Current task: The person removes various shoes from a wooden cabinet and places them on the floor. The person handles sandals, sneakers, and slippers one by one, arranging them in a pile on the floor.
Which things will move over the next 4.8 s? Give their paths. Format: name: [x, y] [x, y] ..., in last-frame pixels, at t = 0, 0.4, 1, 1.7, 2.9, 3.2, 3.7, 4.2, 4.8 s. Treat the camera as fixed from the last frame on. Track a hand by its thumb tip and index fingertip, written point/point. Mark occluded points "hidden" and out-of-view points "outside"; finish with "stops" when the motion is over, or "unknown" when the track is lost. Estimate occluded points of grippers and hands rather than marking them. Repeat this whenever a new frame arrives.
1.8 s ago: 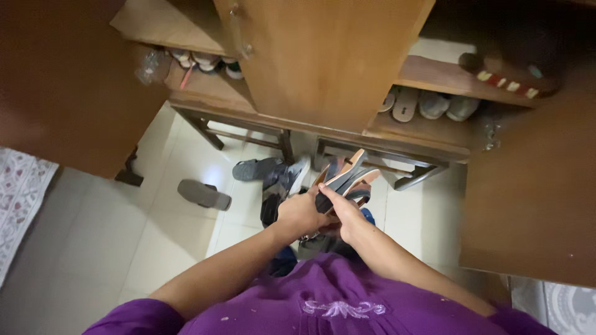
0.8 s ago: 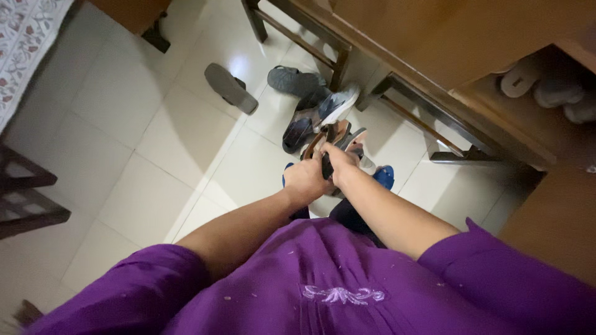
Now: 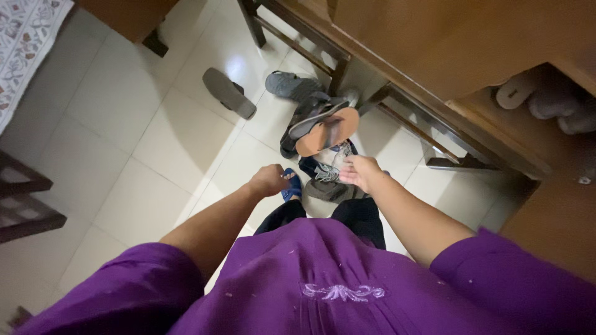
left hand: [289, 183]/[281, 180] [307, 185]/[300, 174] [334, 186]/[330, 176] [416, 164]/[409, 150] [594, 114]/[567, 108] [595, 116]/[569, 109] [584, 115]/[558, 108] [585, 98]/[572, 46] [556, 125]/[566, 77]
right hand: [348, 158]/[345, 162] [344, 166]/[344, 169] [385, 181]/[378, 183] [467, 178]/[453, 178] outside outside outside outside outside

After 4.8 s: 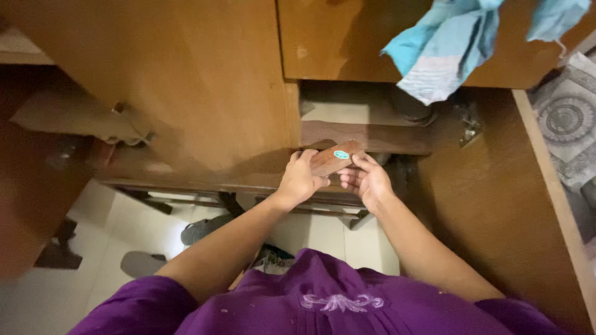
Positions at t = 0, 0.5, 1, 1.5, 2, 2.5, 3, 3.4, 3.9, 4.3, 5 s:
wooden shoe brush with red and yellow bristles: [333, 158] [295, 168] [257, 185] [250, 212] [252, 236] [244, 238] [238, 218] [221, 202] [183, 229] hidden hidden
left hand: [327, 184]/[316, 153] [293, 189]/[281, 163] [260, 205]/[247, 181] [252, 230]/[241, 206] [251, 250]/[237, 232] [240, 246]/[237, 233] [233, 216]/[229, 203] [215, 189]/[223, 175] [221, 195]/[233, 188] [242, 193]/[254, 161] [291, 172]/[316, 149]
right hand: [356, 156]/[352, 157] [322, 161]/[318, 159] [290, 172]/[287, 175] [288, 186]/[281, 197] [284, 216]/[282, 223] [277, 212]/[276, 222] [281, 188]/[282, 199] [269, 171]/[279, 165] [261, 157]/[292, 129] [265, 145]/[318, 83] unknown

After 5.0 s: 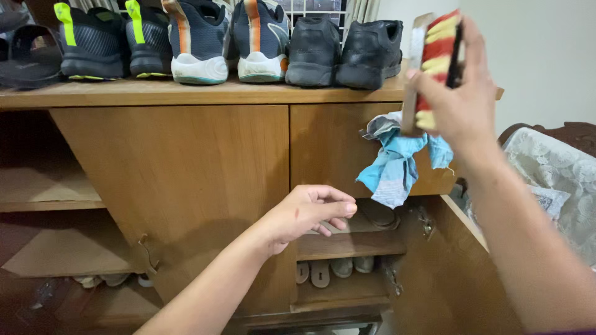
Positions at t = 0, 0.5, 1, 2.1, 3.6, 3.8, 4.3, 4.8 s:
wooden shoe brush with red and yellow bristles: [432, 73] [436, 89] [466, 81] hidden hidden hidden hidden hidden
stack of grey and pink insoles: [380, 214] [380, 214] [380, 214] hidden [387, 235] [386, 233] [372, 244] [374, 263]
left hand: [351, 206]/[352, 207] [355, 220]/[357, 216] [363, 227]/[363, 227] [363, 266]/[365, 259] [359, 269]/[357, 273] [357, 267]/[356, 272] [359, 276]/[356, 281] [352, 289]/[352, 294]
right hand: [412, 74]/[460, 17] [418, 92]/[425, 52] [430, 83]/[423, 68] [403, 227]/[399, 236] [397, 230]/[391, 230] [391, 232]/[386, 232] [375, 264]/[370, 268] [362, 302]/[360, 305]

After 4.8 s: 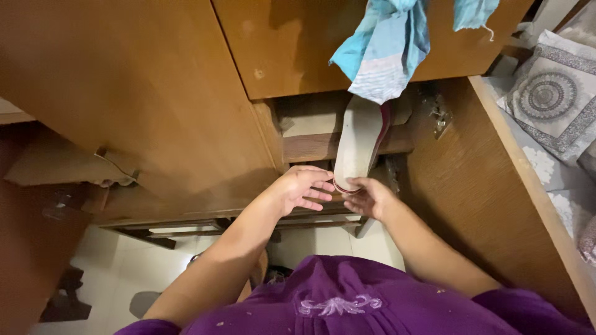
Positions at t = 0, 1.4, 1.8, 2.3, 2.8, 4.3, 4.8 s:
stack of grey and pink insoles: [361, 141] [331, 250] [301, 253] [298, 248] stops
wooden cabinet door with metal handle: [154, 102] [154, 102] [154, 102] [154, 102] [154, 102] [215, 160] [266, 163]
left hand: [329, 173]/[332, 177] [223, 245]/[233, 246] [220, 256]/[228, 256] [187, 202]/[196, 201] [158, 174]/[150, 167] [243, 281]/[234, 254] [256, 327]/[261, 303]
right hand: [349, 181]/[348, 183] [317, 265]/[309, 274] [291, 291]/[294, 301] [319, 263]/[315, 265] [277, 245]/[277, 246] [152, 270]/[192, 213] [214, 265]/[234, 231]

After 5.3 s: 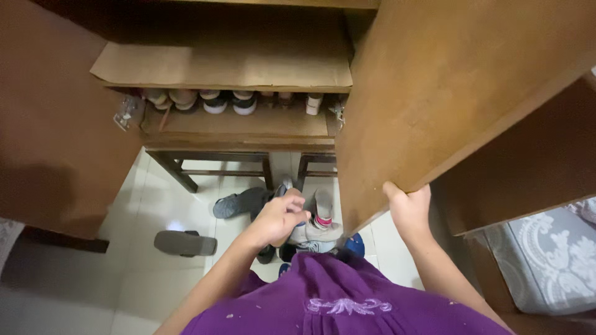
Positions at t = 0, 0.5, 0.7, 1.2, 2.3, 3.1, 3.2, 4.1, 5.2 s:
wooden cabinet door with metal handle: [438, 107] [441, 100] [439, 103] [414, 103] [410, 111] stops
left hand: [308, 217]/[301, 203] [301, 214]/[298, 211] [303, 212]/[300, 209] [319, 214]/[317, 212] [162, 316]/[175, 304] [69, 237]/[91, 234] [82, 216]/[101, 215] [146, 73]/[135, 64] [196, 120]/[196, 99]
right hand: [389, 186]/[389, 178] [407, 177]/[418, 162] [410, 181]/[413, 170] [407, 175]/[415, 153] [283, 284]/[282, 278] [199, 243]/[201, 242] [211, 226]/[213, 226] [209, 116]/[209, 118] [214, 121]/[216, 122]

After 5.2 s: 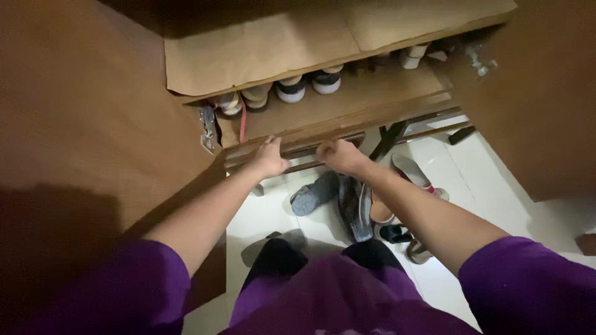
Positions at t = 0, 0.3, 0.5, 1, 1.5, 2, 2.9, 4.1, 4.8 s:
grey sneaker with pink laces: [228, 100] [228, 100] [228, 100] [228, 100] [228, 100] [228, 100] [243, 127] [251, 147] [272, 209]
grey sneaker with pink laces: [256, 94] [256, 94] [256, 94] [256, 94] [256, 94] [256, 94] [274, 132] [279, 143] [294, 200]
left hand: [291, 162]/[279, 132] [284, 176]/[277, 145] [285, 175]/[278, 146] [298, 164]/[283, 150] [300, 166]/[286, 153] [293, 164]/[283, 155] [251, 121]/[234, 100] [257, 140]/[252, 131] [277, 186]/[277, 179]
right hand: [322, 157]/[320, 157] [319, 145]/[320, 139] [317, 142]/[314, 135] [321, 149]/[318, 141] [324, 152]/[320, 146] [323, 154]/[319, 147] [277, 124]/[277, 92] [282, 134]/[289, 126] [306, 181]/[309, 171]

